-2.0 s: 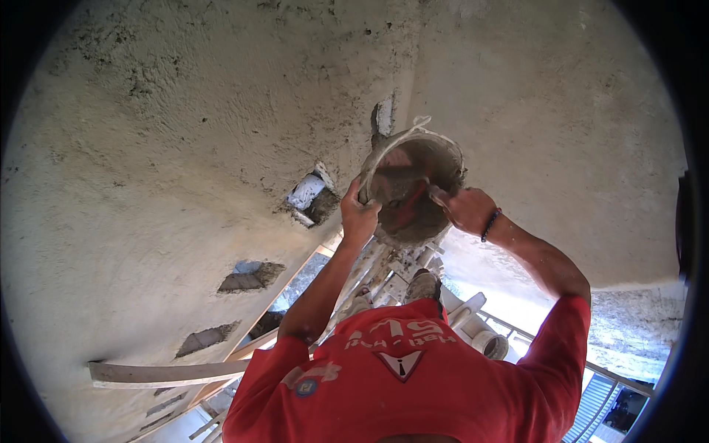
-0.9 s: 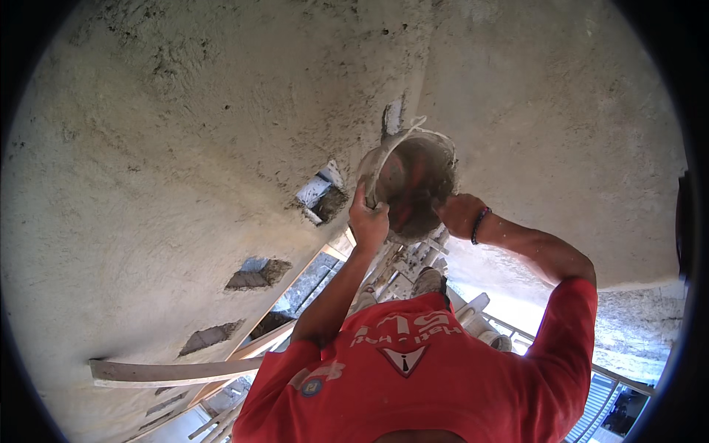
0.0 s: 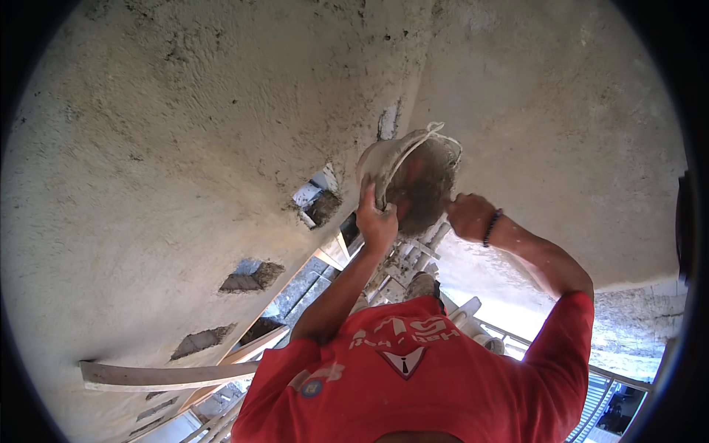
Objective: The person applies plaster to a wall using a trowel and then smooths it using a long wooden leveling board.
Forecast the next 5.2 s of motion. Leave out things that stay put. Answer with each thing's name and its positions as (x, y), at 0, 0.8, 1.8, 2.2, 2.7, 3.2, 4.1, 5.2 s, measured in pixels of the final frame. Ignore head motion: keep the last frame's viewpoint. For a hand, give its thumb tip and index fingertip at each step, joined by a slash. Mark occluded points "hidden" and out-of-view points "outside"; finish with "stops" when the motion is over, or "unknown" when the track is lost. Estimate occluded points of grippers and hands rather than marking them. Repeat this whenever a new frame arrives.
mortar-stained bucket with handle: (410, 179) (428, 171) (418, 160) (424, 159) (411, 162) (385, 204) (383, 232) (428, 219)
wooden-handled trowel: (445, 203) (456, 192) (454, 195) (467, 194) (432, 220) (492, 171) (451, 187) (479, 360)
left hand: (387, 205)/(371, 179) (407, 199)/(398, 171) (385, 186)/(376, 157) (391, 187)/(385, 157) (377, 179)/(369, 154) (354, 219)/(343, 201) (358, 273)/(359, 257) (414, 234)/(405, 233)
right hand: (459, 215)/(455, 208) (463, 204)/(464, 203) (471, 214)/(470, 199) (478, 197)/(476, 203) (454, 220)/(438, 228) (507, 189)/(490, 181) (447, 203)/(450, 192) (480, 357)/(475, 367)

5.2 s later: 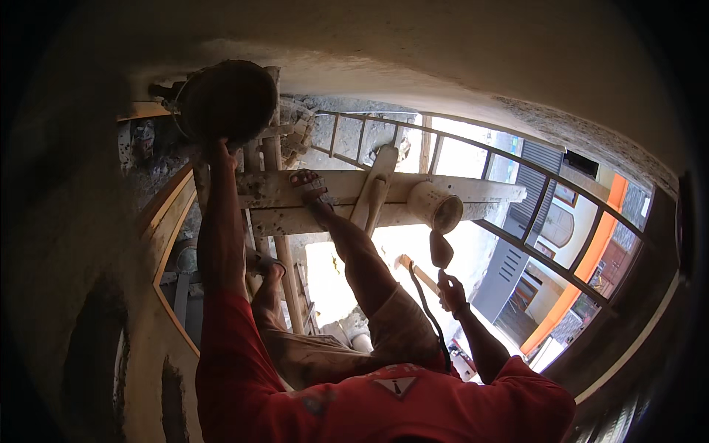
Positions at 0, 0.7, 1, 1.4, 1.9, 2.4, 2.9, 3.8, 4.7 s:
wooden-handled trowel: (442, 266) (453, 227) (447, 231) hidden hidden hidden hidden hidden hidden
long wooden leveling board: (642, 338) (642, 338) (642, 338) (642, 338) (642, 338) outside outside outside (165, 417)
left hand: (226, 137)/(216, 140) (233, 140)/(227, 141) (248, 167)/(232, 165) (251, 257)/(234, 247) (243, 424)/(249, 428) outside outside outside outside
right hand: (443, 274)/(440, 281) (451, 224)/(455, 224) (461, 232)/(468, 226) (440, 226)/(440, 218) (377, 166)/(381, 166) (332, 183)/(332, 166) (253, 260)/(255, 253) (161, 318)/(159, 317) (109, 317)/(117, 307)

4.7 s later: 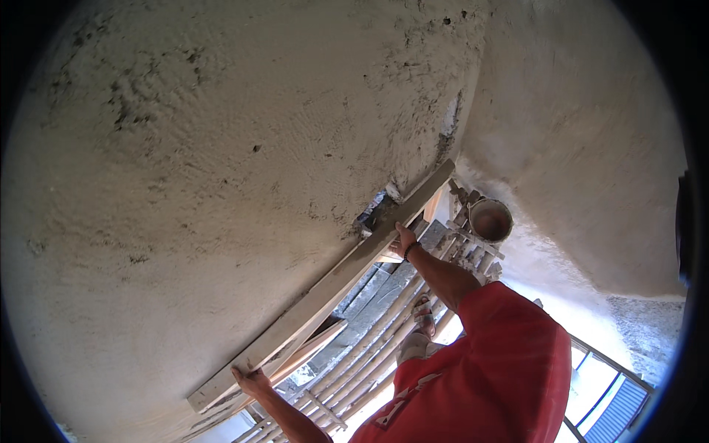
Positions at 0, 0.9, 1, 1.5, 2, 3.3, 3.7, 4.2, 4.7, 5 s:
long wooden leveling board: (332, 286) (334, 266) (335, 265) (330, 249) (325, 239) (284, 214) (347, 240) (376, 294) (368, 255) (362, 276)
left hand: (230, 369)/(233, 361) (222, 370)/(225, 361) (222, 370)/(225, 361) (211, 376)/(215, 367) (204, 381)/(207, 372) (173, 403)/(178, 396) (207, 413)/(197, 410) (202, 436)/(199, 430) (429, 244)/(399, 231) (516, 251)/(509, 234)
right hand: (397, 221)/(392, 227) (396, 200)/(392, 201) (396, 199)/(392, 200) (385, 193)/(384, 191) (374, 192)/(376, 192) (271, 269)/(297, 254) (333, 301)/(347, 277) (448, 262)/(439, 262) (483, 222)/(475, 225) (489, 230)/(481, 231)

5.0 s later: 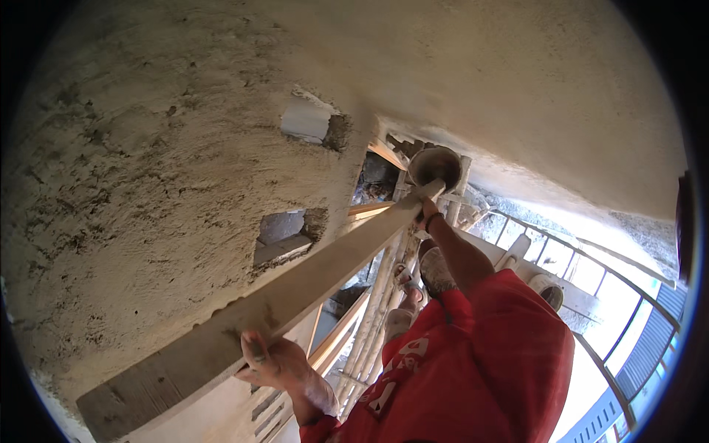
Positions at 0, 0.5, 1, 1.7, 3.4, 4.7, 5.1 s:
long wooden leveling board: (321, 275) (309, 306) (263, 290) (240, 283) (168, 294) (191, 273) (257, 293)
left hand: (253, 341)/(243, 329) (227, 395)/(228, 386) (221, 393)/(222, 383) (216, 395)/(216, 386) (207, 413)/(207, 408) (217, 431)/(217, 426) (224, 434)/(222, 429)
right hand: (420, 195)/(412, 198) (384, 220)/(378, 223) (309, 202)/(307, 203) (267, 196)/(269, 192) (130, 277)/(146, 266) (162, 359)/(175, 339) (227, 327)/(240, 304)

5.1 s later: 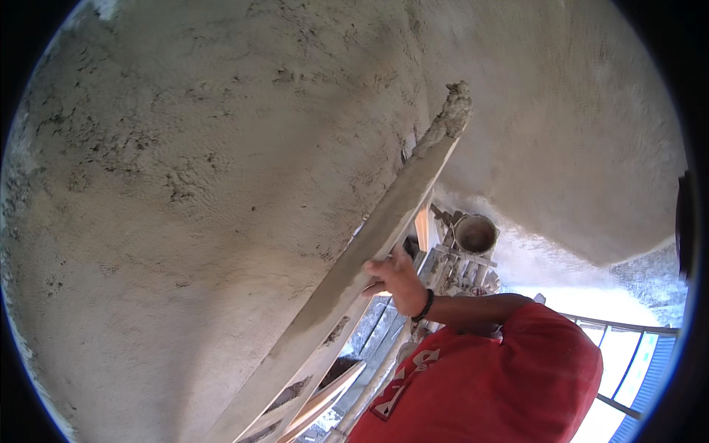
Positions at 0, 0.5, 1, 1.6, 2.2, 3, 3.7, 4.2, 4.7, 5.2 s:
long wooden leveling board: (349, 277) (407, 285) (416, 236) (393, 308) (323, 261) (275, 215) (229, 203) (177, 196) (155, 204) (154, 204)
left hand: outside outside/(182, 435) (374, 221)/(351, 217) (289, 408)/(254, 379) (211, 423)/(210, 413) (188, 422)/(187, 412) (171, 429)/(170, 419) (149, 439)/(149, 430) outside/(142, 434) (144, 442)/(138, 438)
right hand: (368, 264)/(374, 253) (447, 242)/(437, 249) (469, 232)/(462, 235) (465, 240)/(452, 243) (380, 190)/(373, 191) (343, 116)/(335, 121) (301, 60)/(289, 75) (253, 33)/(241, 59) (216, 30)/(212, 58) (193, 35)/(194, 70)

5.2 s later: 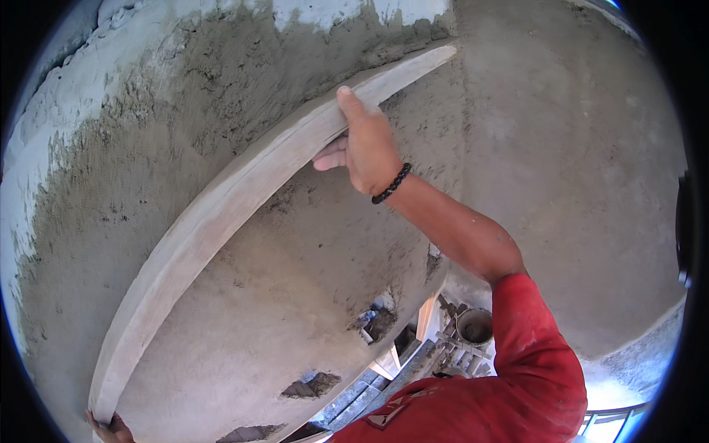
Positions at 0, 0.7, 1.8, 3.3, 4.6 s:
long wooden leveling board: (227, 205) (130, 151) (367, 335) (433, 297) (432, 292)
left hand: (91, 412)/(86, 404) (89, 416)/(74, 413) outside/(133, 442) (526, 229)/(501, 205) (541, 243)/(504, 210)
right hand: (343, 89)/(323, 114) (195, 66)/(195, 102) (422, 288)/(408, 294) (469, 325)/(464, 323) (473, 323)/(467, 324)

